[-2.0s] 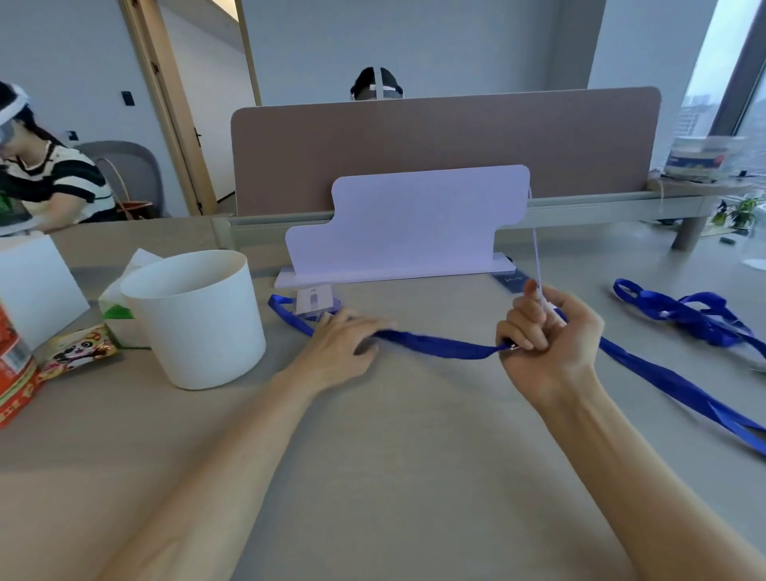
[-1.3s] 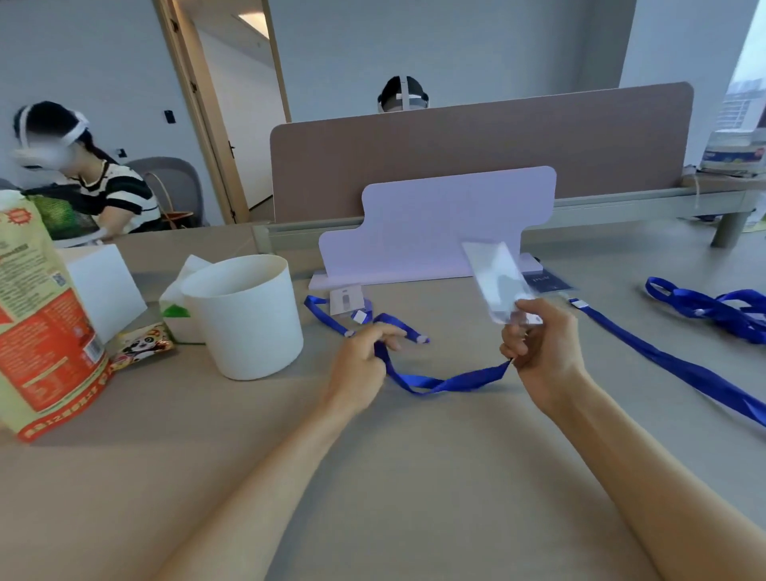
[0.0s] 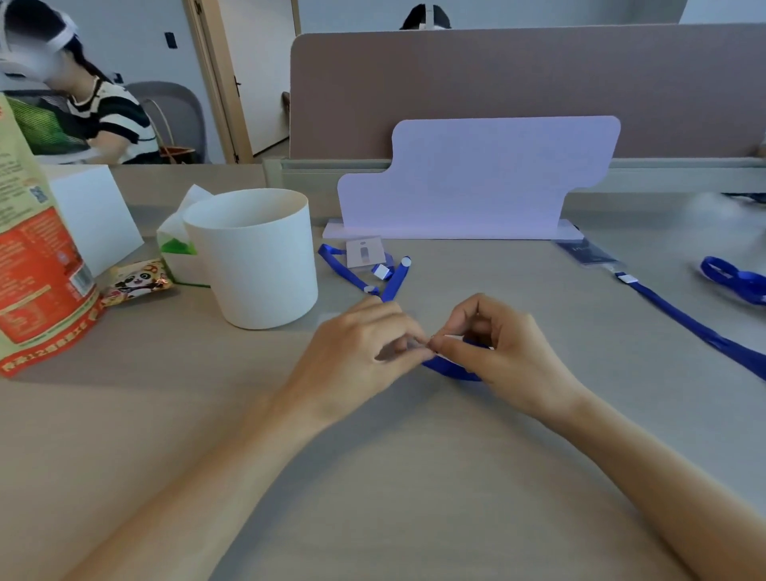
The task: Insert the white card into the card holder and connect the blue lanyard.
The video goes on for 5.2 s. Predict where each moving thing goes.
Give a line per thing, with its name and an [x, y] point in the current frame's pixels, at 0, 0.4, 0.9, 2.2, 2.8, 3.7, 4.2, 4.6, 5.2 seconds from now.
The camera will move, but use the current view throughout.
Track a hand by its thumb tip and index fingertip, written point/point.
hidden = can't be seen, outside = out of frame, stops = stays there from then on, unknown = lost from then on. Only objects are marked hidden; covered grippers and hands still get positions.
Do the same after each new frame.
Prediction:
clear card holder with white card: [389, 347] [363, 310] [389, 311] [412, 303] [409, 339] [371, 353] [385, 336] stops
blue lanyard: [445, 367] [446, 367] [455, 373] [438, 357] [424, 345] [425, 330] [421, 329] [469, 252] [326, 158]
left hand: [437, 351]/[427, 343] [429, 350]/[411, 341] [423, 358]/[410, 349] [401, 335]/[398, 343] [409, 367]/[431, 283] [393, 332]/[396, 302] [411, 330]/[413, 292] [417, 262]/[431, 269] [277, 162]/[296, 158]
right hand: [437, 338]/[447, 337] [435, 341]/[480, 334] [435, 352]/[474, 340] [433, 344]/[429, 341] [436, 366]/[423, 361] [469, 322]/[457, 318] [448, 337]/[448, 340] [521, 271]/[501, 290] [374, 185]/[362, 213]

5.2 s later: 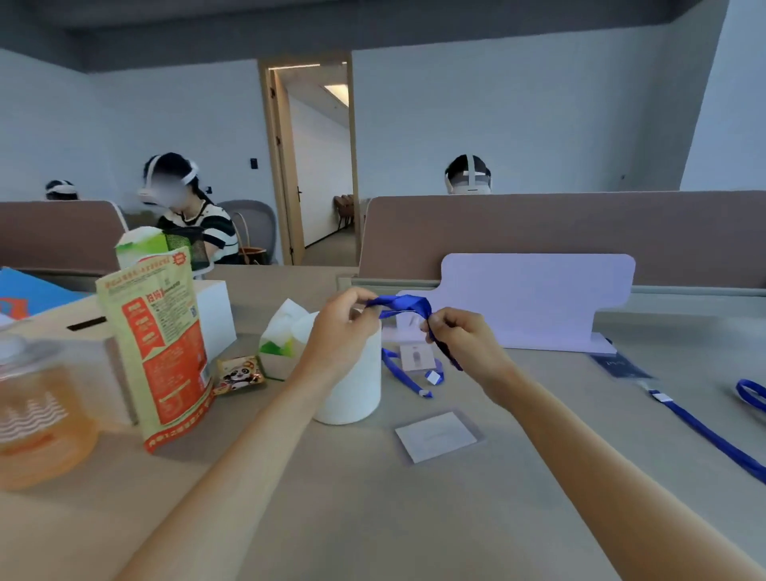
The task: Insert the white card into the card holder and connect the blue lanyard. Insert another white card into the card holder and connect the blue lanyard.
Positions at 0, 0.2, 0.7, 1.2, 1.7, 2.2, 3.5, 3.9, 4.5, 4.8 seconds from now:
clear card holder with white card: [438, 436] [438, 436] [438, 436] [447, 432] [482, 440] [482, 440] [482, 440] [482, 440] [470, 448] [471, 447]
blue lanyard: [405, 304] [346, 310] hidden hidden hidden hidden hidden hidden hidden hidden
blue lanyard: [752, 393] [752, 393] [752, 393] [752, 393] [752, 393] outside [722, 362] [520, 395] [519, 367] [512, 362]
left hand: [373, 308]/[387, 307] [334, 312]/[332, 308] [329, 313]/[342, 309] [442, 423]/[451, 413] [580, 430]/[565, 434] outside [681, 374]/[699, 374] [501, 434]/[494, 388] [468, 428]/[471, 420] [468, 437]/[469, 423]
right hand: [437, 321]/[427, 340] [373, 302]/[379, 316] [379, 288]/[377, 276] [487, 391]/[478, 381] [656, 412]/[644, 398] outside outside [609, 441]/[595, 435] [524, 427]/[506, 412] [513, 428]/[501, 418]

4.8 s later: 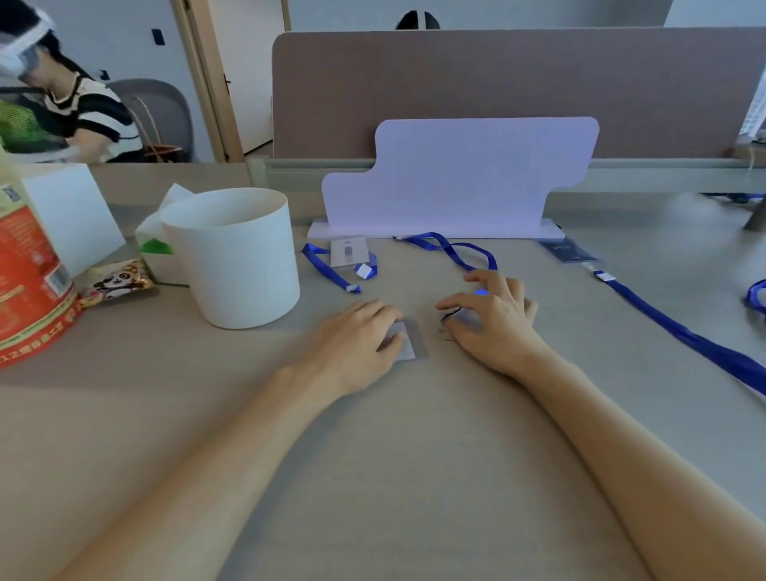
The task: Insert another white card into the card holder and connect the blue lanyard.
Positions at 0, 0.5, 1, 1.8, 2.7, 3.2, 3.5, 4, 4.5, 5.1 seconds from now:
clear card holder with white card: [401, 341] [382, 346] [372, 340] [374, 333] [364, 402] [373, 405] [366, 406] [363, 390] [367, 387] [384, 390]
blue lanyard: [455, 252] [449, 270] [456, 270] [448, 270] [441, 271] [440, 270] [441, 270] [439, 290] [440, 277] [437, 269]
left hand: [397, 331]/[400, 316] [391, 339]/[386, 318] [383, 319]/[386, 300] [387, 310]/[386, 292] [395, 332]/[402, 344] [401, 335]/[409, 348] [401, 339]/[407, 348] [396, 319]/[398, 331] [394, 318]/[397, 327] [397, 316]/[401, 326]
right hand: [449, 318]/[437, 308] [428, 315]/[428, 324] [420, 319]/[421, 331] [417, 308]/[420, 330] [408, 317]/[407, 318] [413, 316]/[409, 311] [411, 317]/[410, 309] [423, 299]/[427, 291] [410, 310]/[409, 330] [406, 318]/[403, 329]

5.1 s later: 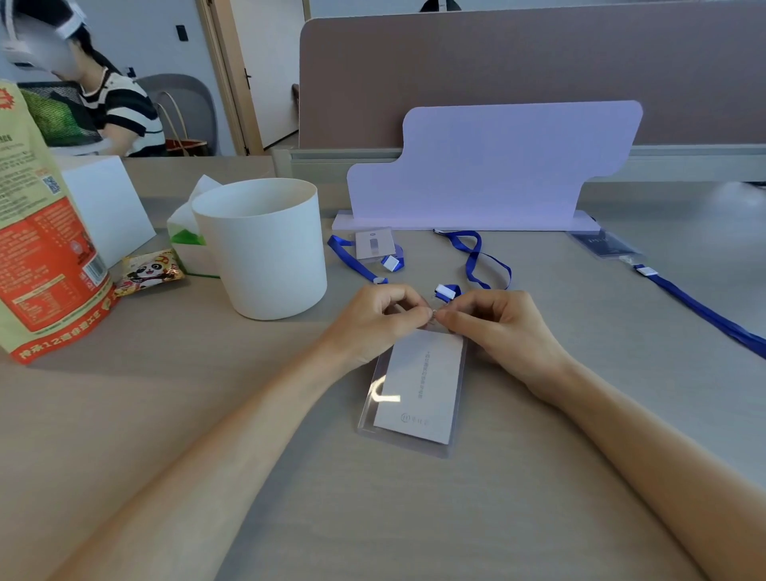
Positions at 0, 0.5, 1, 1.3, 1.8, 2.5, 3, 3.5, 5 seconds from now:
clear card holder with white card: [416, 385] [419, 391] [418, 393] [416, 386] [424, 394] [410, 389] [410, 317] [473, 218] [551, 253]
blue lanyard: [474, 260] [475, 260] [477, 259] [478, 258] [476, 258] [473, 258] [482, 252] [521, 337] [580, 373]
left hand: [430, 309]/[434, 319] [432, 316]/[435, 323] [429, 318]/[435, 329] [431, 309]/[435, 321] [425, 313]/[430, 328] [434, 319]/[437, 322] [397, 305]/[394, 282] [443, 178]/[384, 161] [550, 261]/[552, 263]
right hand: [440, 311]/[437, 322] [442, 318]/[438, 329] [441, 321]/[442, 333] [442, 313]/[443, 325] [435, 322]/[444, 323] [441, 329]/[446, 320] [473, 316]/[490, 320] [525, 258]/[533, 296] [641, 274]/[634, 272]

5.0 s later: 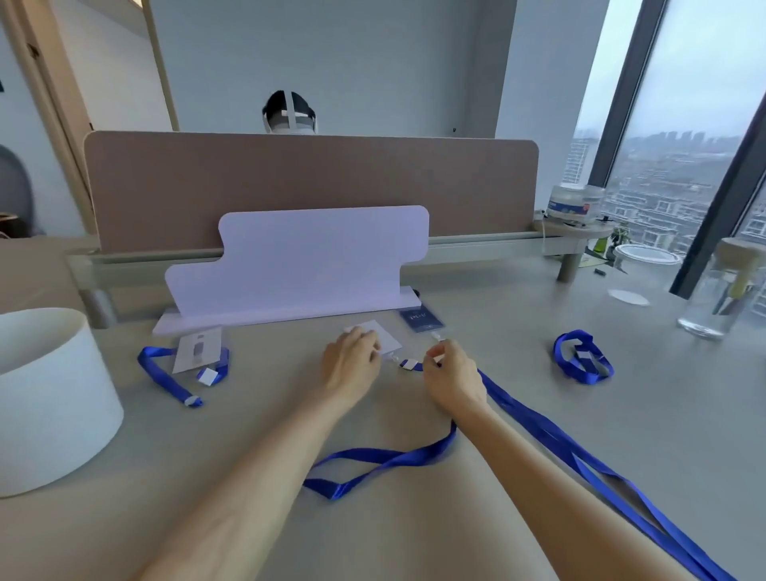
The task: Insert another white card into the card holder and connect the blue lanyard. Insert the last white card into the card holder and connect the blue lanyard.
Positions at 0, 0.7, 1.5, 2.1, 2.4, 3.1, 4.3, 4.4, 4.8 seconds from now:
blue lanyard: [401, 458] [480, 408] [489, 432] [518, 445] [531, 447] [491, 405] stops
clear card holder with printed card: [197, 350] [197, 350] [197, 350] [197, 350] [197, 350] [197, 350] [207, 356] [228, 368] [235, 451]
blue lanyard: [165, 379] [165, 379] [165, 379] [165, 379] [165, 379] [165, 379] [166, 371] [184, 372] [216, 415]
left hand: [370, 349]/[374, 349] [391, 349]/[398, 346] [420, 373]/[422, 338] [464, 401]/[458, 381] [465, 402]/[460, 380] [464, 414]/[465, 378] [208, 393]/[214, 390] [218, 416]/[221, 406] [152, 459]/[182, 414]
right hand: [434, 358]/[430, 355] [519, 408]/[490, 393] [601, 507]/[600, 481] outside outside [673, 541]/[654, 520] [287, 402]/[280, 395] [284, 405]/[277, 397] [202, 475]/[210, 435]

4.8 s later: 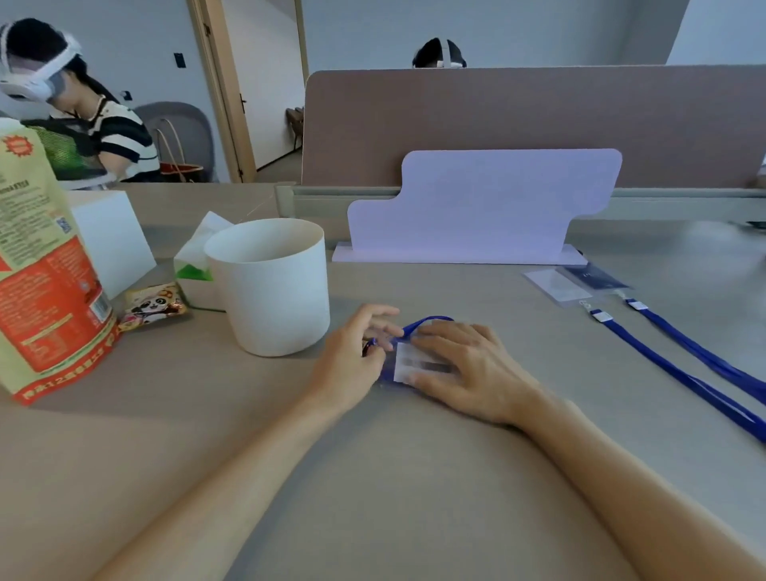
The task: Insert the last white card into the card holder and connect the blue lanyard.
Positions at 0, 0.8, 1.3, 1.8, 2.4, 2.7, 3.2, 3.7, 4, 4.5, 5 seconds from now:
clear card holder with printed card: [421, 363] [468, 345] [457, 363] [465, 359] [428, 342] [425, 359] [431, 374] [439, 374] [454, 356] [421, 324] [376, 316]
blue lanyard: [407, 329] [359, 350] [367, 393] [360, 404] [360, 398] [358, 398] [373, 376] [353, 409] [362, 415] [364, 420] [357, 433]
left hand: [371, 349]/[400, 316] [345, 318]/[360, 301] [390, 324]/[405, 345] [401, 348]/[403, 356] [380, 328]/[379, 336] [394, 343]/[395, 343] [409, 364]/[404, 364] [401, 364]/[402, 379] [400, 348]/[402, 369] [407, 343]/[418, 354] [404, 338]/[415, 347]
right hand: [416, 370]/[411, 342] [478, 321]/[464, 315] [471, 337]/[457, 332] [471, 333]/[463, 329] [458, 371]/[444, 361] [415, 361]/[404, 353] [419, 370]/[414, 370] [409, 375]/[417, 371] [408, 360]/[420, 357] [415, 344]/[427, 352] [424, 347]/[415, 344]

